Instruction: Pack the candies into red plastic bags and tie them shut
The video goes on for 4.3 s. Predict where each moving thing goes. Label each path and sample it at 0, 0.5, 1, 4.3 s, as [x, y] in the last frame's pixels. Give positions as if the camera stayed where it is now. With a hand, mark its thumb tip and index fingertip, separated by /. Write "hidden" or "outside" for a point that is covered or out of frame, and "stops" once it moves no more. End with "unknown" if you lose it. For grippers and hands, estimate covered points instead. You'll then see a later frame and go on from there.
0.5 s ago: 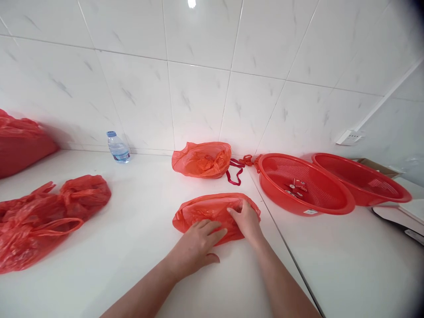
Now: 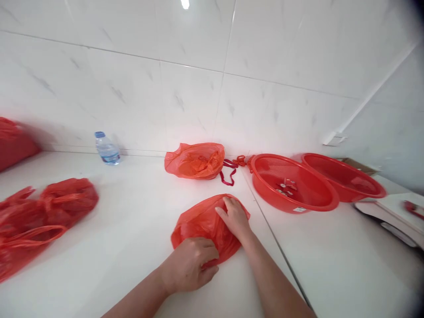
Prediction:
red plastic bag: [209, 228] [206, 230] [200, 228] hidden
red plastic colander basket: [293, 184] [293, 184] [297, 186] [296, 233]
left hand: [213, 264]/[214, 273] [185, 214]/[182, 208] [176, 209]/[178, 206] unknown
right hand: [220, 207]/[224, 197] [242, 199]/[237, 193] [299, 222]/[296, 212] unknown

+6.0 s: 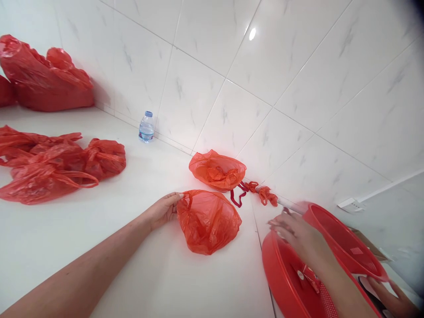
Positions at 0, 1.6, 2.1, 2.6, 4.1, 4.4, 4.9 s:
red plastic bag: hidden [209, 221] [209, 221] [209, 221] [217, 223] [231, 228] [208, 243]
handful of wrapped candies: hidden [202, 211] [202, 211] [202, 211] [208, 214] [213, 224] hidden

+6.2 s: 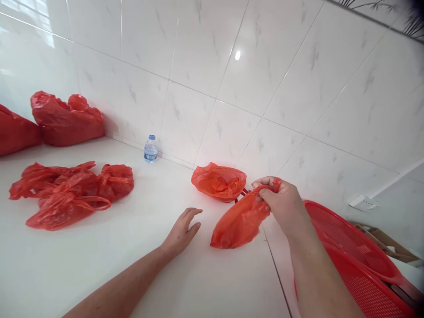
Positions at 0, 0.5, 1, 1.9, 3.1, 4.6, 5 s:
red plastic bag: [240, 222] [236, 220] [230, 227] [219, 241] [213, 252] stops
left hand: [198, 223]/[204, 211] [215, 255]/[206, 208] [209, 240]/[209, 212] [215, 239]/[215, 239] [210, 233]/[203, 238] [209, 226]/[214, 220] [210, 226]/[216, 231]
right hand: [265, 185]/[262, 183] [255, 179]/[253, 171] [254, 219]/[255, 221] [228, 232]/[226, 234] [219, 240]/[219, 221] [218, 238]/[215, 226] [222, 233]/[218, 232]

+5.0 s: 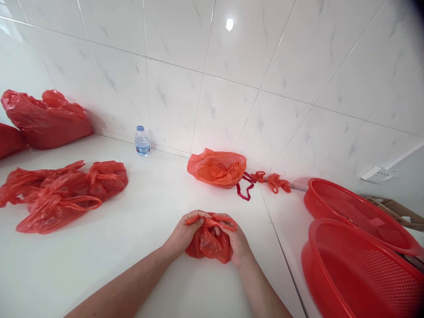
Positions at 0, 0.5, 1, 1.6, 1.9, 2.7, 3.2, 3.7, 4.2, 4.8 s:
left hand: [206, 216]/[213, 221] [205, 220]/[211, 222] [205, 230]/[214, 227] [204, 230]/[215, 226] [206, 230]/[217, 225] [210, 226]/[220, 220] [205, 230]/[218, 225] [204, 227]/[214, 224] [212, 241]/[225, 236] [206, 238]/[225, 236]
right hand: [220, 222]/[216, 221] [220, 229]/[217, 219] [207, 234]/[211, 218] [209, 236]/[211, 216] [210, 233]/[212, 215] [221, 227]/[217, 215] [220, 225]/[217, 218] [216, 231]/[215, 219] [222, 229]/[219, 221] [223, 229]/[219, 222]

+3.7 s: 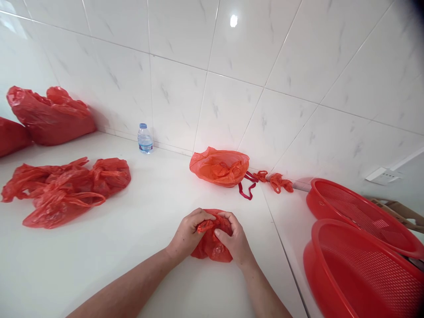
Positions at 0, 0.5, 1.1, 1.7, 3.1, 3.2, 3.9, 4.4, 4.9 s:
left hand: [206, 225]/[217, 222] [214, 239]/[227, 234] [208, 236]/[227, 234] [208, 229]/[221, 230] [206, 230]/[218, 231] [206, 229]/[218, 232] [207, 229]/[219, 231] stops
right hand: [218, 229]/[217, 217] [224, 227]/[222, 220] [225, 227]/[221, 220] [222, 233]/[218, 206] stops

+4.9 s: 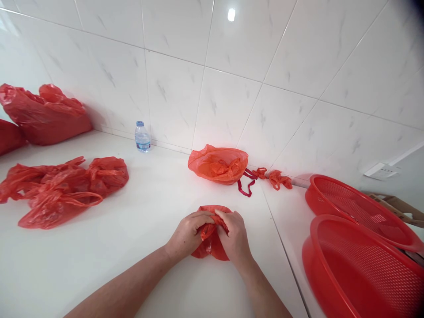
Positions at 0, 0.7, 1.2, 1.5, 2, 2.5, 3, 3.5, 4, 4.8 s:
red plastic bag: [211, 236] [211, 236] [211, 235] [213, 235] [216, 234] [222, 228] stops
left hand: [204, 228]/[219, 226] [205, 228]/[219, 225] [205, 227]/[219, 224] [204, 227]/[218, 225] [206, 224]/[218, 223] [198, 226]/[209, 232] [202, 227]/[211, 233] [201, 220]/[208, 197] [202, 221]/[208, 197] unknown
right hand: [223, 224]/[215, 212] [225, 225]/[214, 213] [220, 226]/[216, 210] [221, 222]/[222, 208] [230, 216]/[227, 218] [251, 208]/[248, 212] [250, 209]/[247, 213] [247, 208]/[245, 212] [245, 208]/[242, 211] [244, 208]/[241, 209]

